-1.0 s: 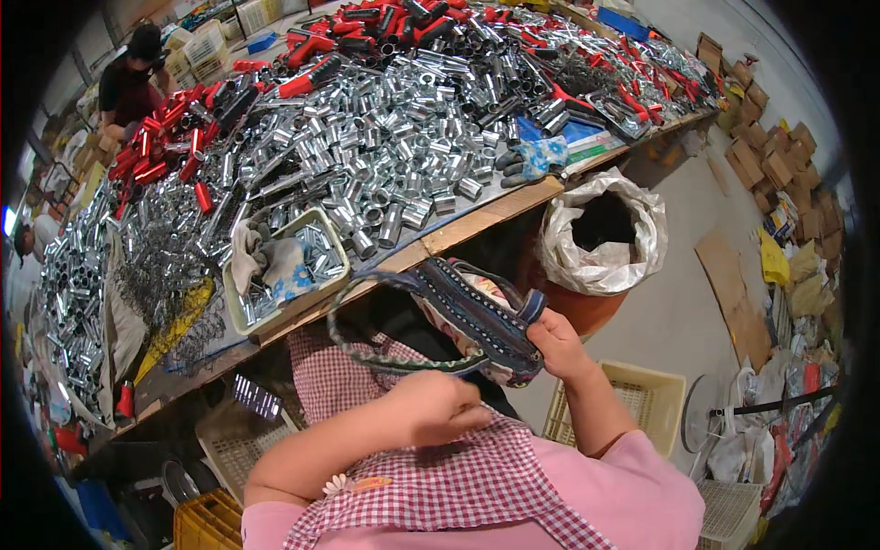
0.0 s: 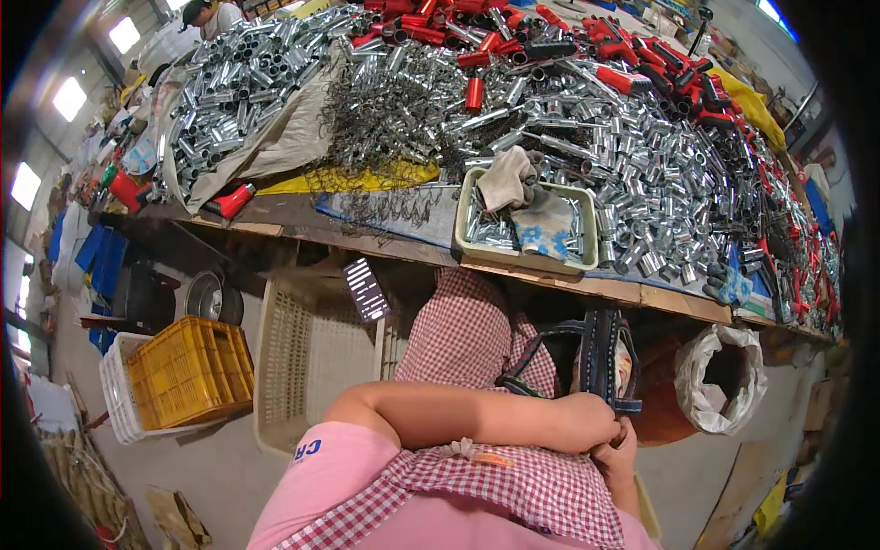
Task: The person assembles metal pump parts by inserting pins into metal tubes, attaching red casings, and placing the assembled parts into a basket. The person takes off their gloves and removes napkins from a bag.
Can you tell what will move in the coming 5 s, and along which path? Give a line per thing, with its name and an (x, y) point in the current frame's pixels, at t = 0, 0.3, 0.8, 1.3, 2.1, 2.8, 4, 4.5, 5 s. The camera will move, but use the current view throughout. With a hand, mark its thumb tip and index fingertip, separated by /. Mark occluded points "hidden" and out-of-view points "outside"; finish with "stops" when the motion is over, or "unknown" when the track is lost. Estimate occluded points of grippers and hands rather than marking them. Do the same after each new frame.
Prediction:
patterned fabric bag with dark blue trim: (601, 357) (598, 355) (612, 388) (636, 396) (591, 382) (590, 420) stops
cream paper napkin: hidden hidden hidden hidden (557, 360) (527, 323) (530, 364) (527, 326) (531, 277)
white cotton swabs: hidden hidden hidden (595, 456) (571, 398) (547, 344) (555, 366) (516, 380) (536, 353)
left hand: (592, 448)/(598, 438) (593, 439)/(600, 430) (597, 327)/(597, 313) (549, 465)/(580, 436) (537, 387)/(546, 377) (539, 303)/(544, 304) (506, 362)/(531, 323) (514, 365)/(541, 296) (531, 315)/(529, 281)
right hand: (597, 451)/(606, 417) (597, 441)/(604, 410) (620, 448)/(629, 412) (676, 453)/(678, 428) (599, 405)/(629, 386) (541, 366)/(538, 352) (541, 390)/(549, 340) (523, 406)/(519, 366) (528, 384)/(538, 324)

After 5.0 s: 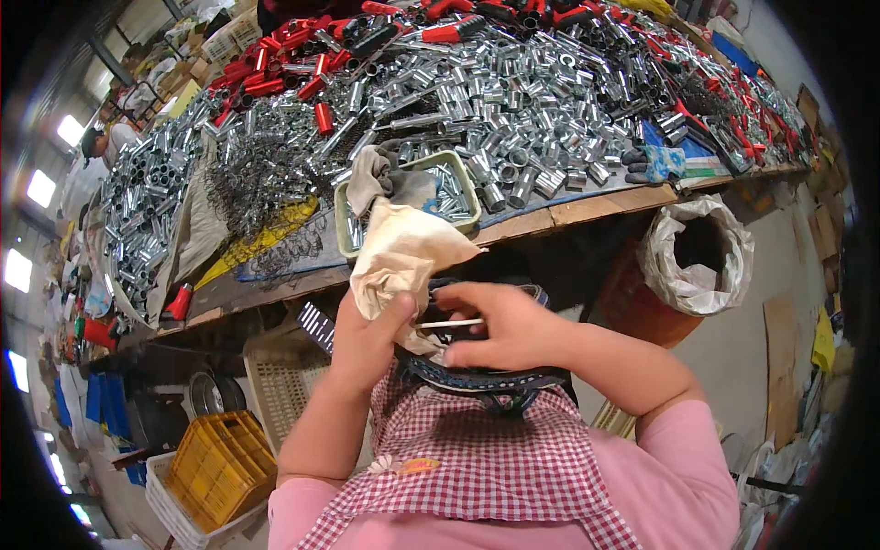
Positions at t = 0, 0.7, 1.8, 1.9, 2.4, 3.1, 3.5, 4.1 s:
patterned fabric bag with dark blue trim: (481, 371) (481, 371) (470, 333) (473, 331) (479, 324) (583, 273) (596, 299) hidden
cream paper napkin: (401, 258) (323, 338) (452, 390) (454, 392) (439, 394) (419, 395) (415, 395) hidden
white cotton swabs: (451, 323) (421, 367) hidden hidden hidden hidden hidden hidden
left hand: (412, 293)/(408, 262) (306, 339)/(334, 365) (449, 379)/(448, 371) (448, 383)/(449, 372) (496, 352)/(493, 336) (420, 366)/(418, 363) (406, 372)/(405, 366) (423, 368)/(424, 358)
right hand: (450, 355)/(439, 296) (438, 367)/(446, 359) (484, 391)/(475, 374) (487, 396)/(474, 377) (493, 414)/(496, 334) (602, 316)/(590, 306) (609, 303)/(599, 294) (611, 191)/(600, 177)

